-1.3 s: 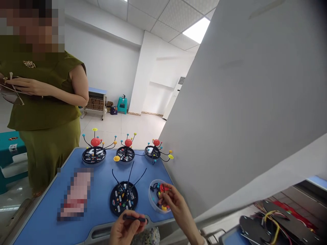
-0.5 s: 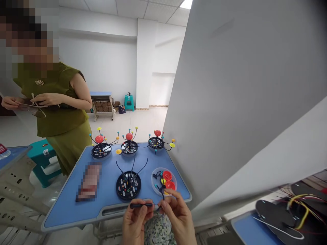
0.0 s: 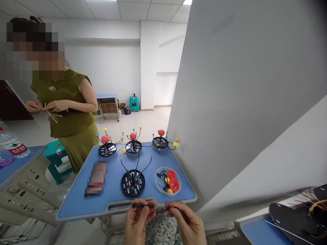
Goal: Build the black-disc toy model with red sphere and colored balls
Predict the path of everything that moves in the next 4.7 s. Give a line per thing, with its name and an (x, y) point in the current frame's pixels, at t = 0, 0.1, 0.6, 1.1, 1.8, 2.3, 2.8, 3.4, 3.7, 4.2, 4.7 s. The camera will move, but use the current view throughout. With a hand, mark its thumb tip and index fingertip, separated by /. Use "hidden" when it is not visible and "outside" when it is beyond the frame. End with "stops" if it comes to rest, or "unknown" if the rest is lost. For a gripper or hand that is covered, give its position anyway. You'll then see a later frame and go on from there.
black straight connector tube: (143, 206) (143, 206) (145, 207) (147, 209) (143, 195) (137, 178) (139, 178) (141, 177) hidden hidden hidden
black curved rod: (170, 208) (170, 208) (168, 208) (168, 207) (161, 196) (150, 185) (151, 181) (149, 172) stops
left hand: (173, 202)/(170, 202) (173, 203)/(170, 204) (175, 205)/(171, 206) (178, 207)/(175, 208) (161, 191)/(160, 187) (158, 171)/(158, 169) (159, 172)/(160, 172) (158, 177)/(158, 177) (158, 177)/(158, 178) (183, 179)/(187, 183) (189, 181)/(194, 181)
right hand: (195, 207)/(193, 204) (195, 207)/(193, 203) (189, 209)/(189, 205) (187, 203)/(184, 213) (179, 192)/(179, 199) (169, 180)/(166, 178) (161, 173)/(162, 172) (163, 178)/(163, 180) (195, 173)/(189, 175) (192, 178)/(191, 181) (206, 171)/(202, 172)

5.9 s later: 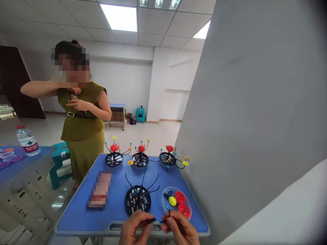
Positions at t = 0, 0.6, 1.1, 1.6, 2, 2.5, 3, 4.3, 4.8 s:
black straight connector tube: (149, 221) (150, 223) (153, 226) (154, 228) (148, 216) (141, 191) (143, 187) hidden hidden
black curved rod: (173, 217) (166, 215) (169, 223) (167, 228) (161, 217) (147, 197) (148, 194) hidden hidden
left hand: (176, 220)/(179, 219) (177, 224)/(181, 220) (181, 227)/(184, 227) (179, 230)/(186, 232) (176, 218)/(178, 211) (164, 187)/(167, 186) (163, 189)/(166, 191) (159, 213)/(159, 207) (162, 216)/(161, 217)

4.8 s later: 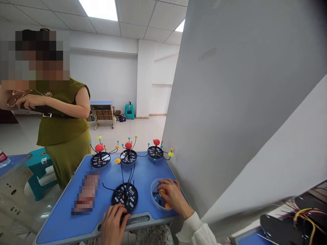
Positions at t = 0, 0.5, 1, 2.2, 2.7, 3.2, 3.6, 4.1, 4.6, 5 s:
black straight connector tube: hidden hidden hidden hidden (157, 189) (144, 212) (141, 227) (139, 221) (141, 225) (144, 227)
black curved rod: hidden hidden hidden (163, 180) (171, 179) (158, 202) (150, 230) (149, 220) (159, 220) (159, 225)
left hand: (152, 211)/(151, 212) (159, 209)/(160, 206) (172, 192)/(173, 195) (188, 183)/(185, 177) (183, 191)/(183, 192) (172, 211)/(173, 209) (168, 223)/(172, 222) (163, 216)/(167, 215) (166, 221)/(169, 221) (170, 223)/(172, 223)
right hand: (185, 185)/(182, 187) (182, 183)/(183, 188) (183, 184)/(185, 186) (189, 178)/(186, 181) (195, 183)/(192, 179) (185, 199)/(182, 197) (175, 227)/(174, 227) (178, 221)/(175, 217) (177, 220)/(177, 218) (178, 219)/(175, 220)

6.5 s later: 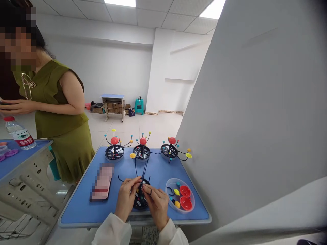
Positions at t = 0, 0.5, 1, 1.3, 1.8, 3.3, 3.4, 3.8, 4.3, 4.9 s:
short black connector tube: hidden hidden hidden hidden hidden (163, 208) (162, 210) (161, 216) (161, 227) (147, 200)
short black curved rod: hidden hidden hidden hidden (188, 179) (178, 207) (174, 210) (171, 216) (172, 227) (152, 206)
left hand: (163, 180)/(167, 176) (165, 181)/(167, 182) (161, 185)/(166, 181) (161, 185)/(165, 181) (185, 195)/(188, 194) (189, 214)/(189, 210) (187, 216)/(188, 212) (184, 220)/(188, 217) (186, 231)/(191, 229) (171, 199)/(173, 195)
right hand: (170, 188)/(166, 186) (168, 189)/(164, 188) (201, 184)/(198, 185) (196, 189)/(197, 194) (215, 183)/(209, 181) (203, 210)/(202, 210) (198, 212)/(197, 212) (196, 219)/(195, 218) (196, 226)/(193, 230) (177, 209)/(172, 208)

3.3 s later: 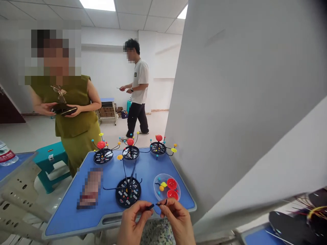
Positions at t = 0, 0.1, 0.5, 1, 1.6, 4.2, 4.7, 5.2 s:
short black connector tube: (150, 207) (148, 209) (146, 215) (146, 225) (134, 201) hidden hidden hidden
short black curved rod: (162, 203) (158, 207) (155, 213) (155, 223) (139, 206) hidden hidden hidden
short black curved rod: (157, 184) (157, 184) (157, 184) (157, 184) (157, 184) hidden hidden (183, 192)
left hand: (174, 208)/(176, 205) (172, 210)/(174, 207) (168, 215)/(173, 212) (169, 225)/(175, 222) (157, 197)/(161, 193) unknown
right hand: (185, 202)/(185, 202) (180, 205)/(181, 205) (177, 211)/(179, 211) (177, 218)/(176, 222) (163, 206)/(159, 205) unknown

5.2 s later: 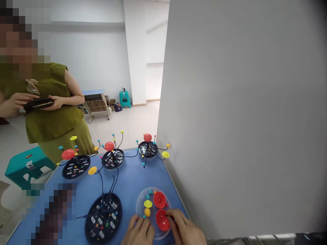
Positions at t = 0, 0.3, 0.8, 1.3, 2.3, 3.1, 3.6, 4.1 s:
short black connector tube: hidden hidden outside outside outside (79, 212) (84, 211) (73, 216)
short black curved rod: (167, 216) (163, 210) outside outside outside (68, 218) (73, 218) hidden
left hand: (173, 227)/(175, 230) (175, 221)/(179, 228) outside/(159, 242) outside outside (121, 202)/(127, 194) (123, 202)/(129, 197) (114, 206)/(121, 203)
right hand: (194, 215)/(189, 214) (194, 212)/(192, 210) outside/(173, 244) outside outside unknown

